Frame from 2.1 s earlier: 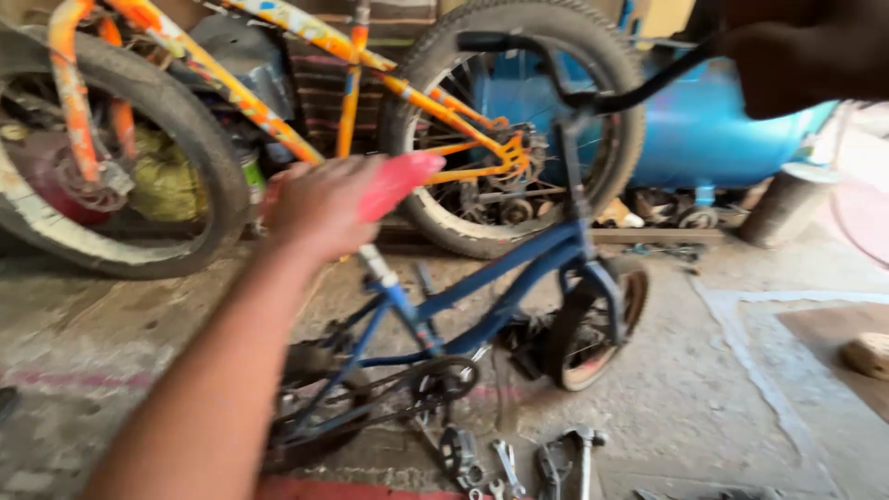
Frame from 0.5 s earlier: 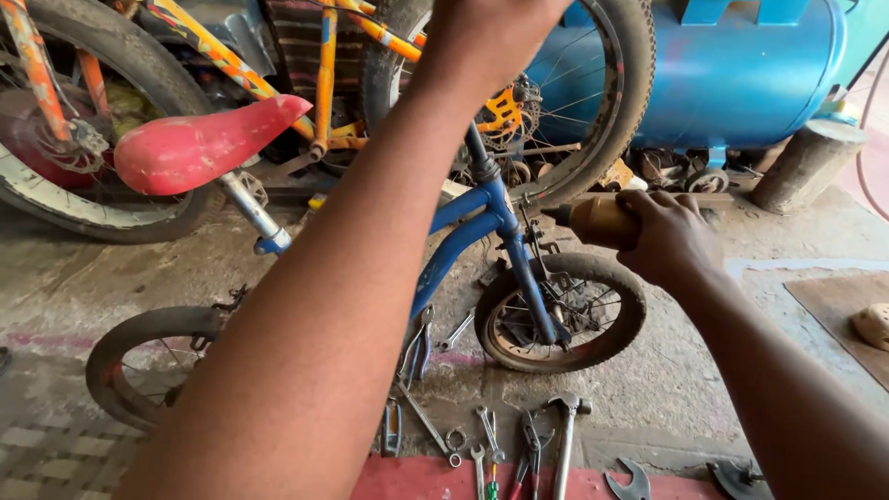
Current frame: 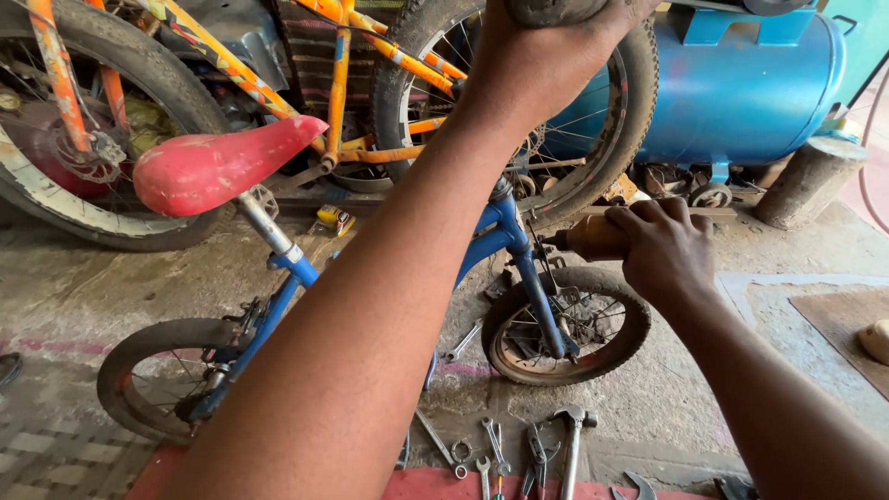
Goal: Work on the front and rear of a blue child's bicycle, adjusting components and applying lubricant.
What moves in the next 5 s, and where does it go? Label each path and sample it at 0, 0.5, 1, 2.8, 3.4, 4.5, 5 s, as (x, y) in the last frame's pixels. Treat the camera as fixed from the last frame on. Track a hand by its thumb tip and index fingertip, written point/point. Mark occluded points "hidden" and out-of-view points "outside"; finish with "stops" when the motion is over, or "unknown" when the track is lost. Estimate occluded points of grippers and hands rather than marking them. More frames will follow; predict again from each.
blue child's bicycle with red saddle: (465, 257) (471, 259) (471, 258) (520, 294) (376, 331) (356, 312) (360, 314)
brown oil bottle with black nozzle: (603, 237) (604, 235) (606, 232) (512, 257) (494, 241) (390, 257) (389, 258)
left hand: outside (651, 11)/(645, 22) (650, 12)/(642, 22) (729, 60)/(681, 55) (278, 173)/(269, 151) (272, 168)/(257, 150) (276, 167)/(257, 149)
right hand: (631, 241)/(609, 210) (633, 239)/(610, 204) (632, 236)/(613, 201) (491, 231)/(486, 188) (489, 289)/(509, 227) (415, 269)/(384, 237) (412, 267)/(381, 234)

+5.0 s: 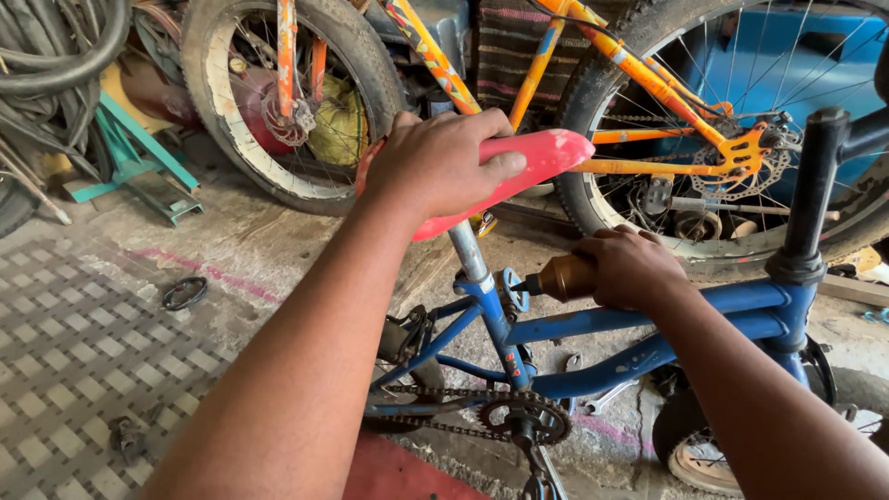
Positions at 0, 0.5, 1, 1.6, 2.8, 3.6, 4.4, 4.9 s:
brown oil bottle with black nozzle: (576, 276) (575, 275) (577, 272) (577, 272) (591, 225) (597, 229) (581, 273) (583, 273)
left hand: (524, 163)/(500, 141) (524, 164)/(500, 141) (527, 163)/(506, 139) (528, 164)/(506, 141) (452, 302)/(468, 267) (448, 309)/(475, 288) (472, 291)/(476, 274) (466, 293)/(471, 264)
right hand: (604, 293)/(573, 248) (601, 290)/(571, 247) (603, 287)/(575, 244) (604, 287)/(576, 245) (581, 265)/(610, 208) (584, 267)/(612, 215) (614, 284)/(585, 240) (613, 286)/(582, 240)

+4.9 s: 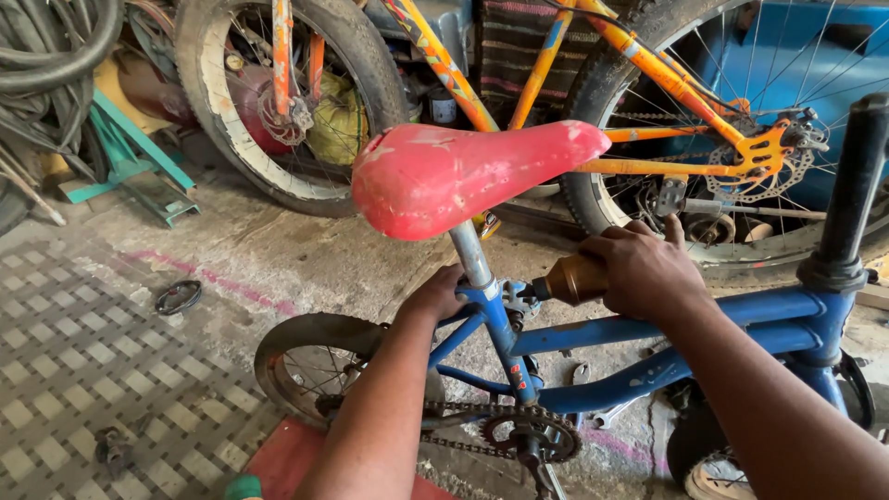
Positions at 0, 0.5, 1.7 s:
brown oil bottle with black nozzle: (583, 279) (584, 279) (598, 222)
left hand: (466, 297)/(471, 268) (468, 297)/(474, 268) (320, 137)/(352, 150)
right hand: (615, 293)/(583, 244) (613, 296)/(583, 247) (585, 272)/(614, 219)

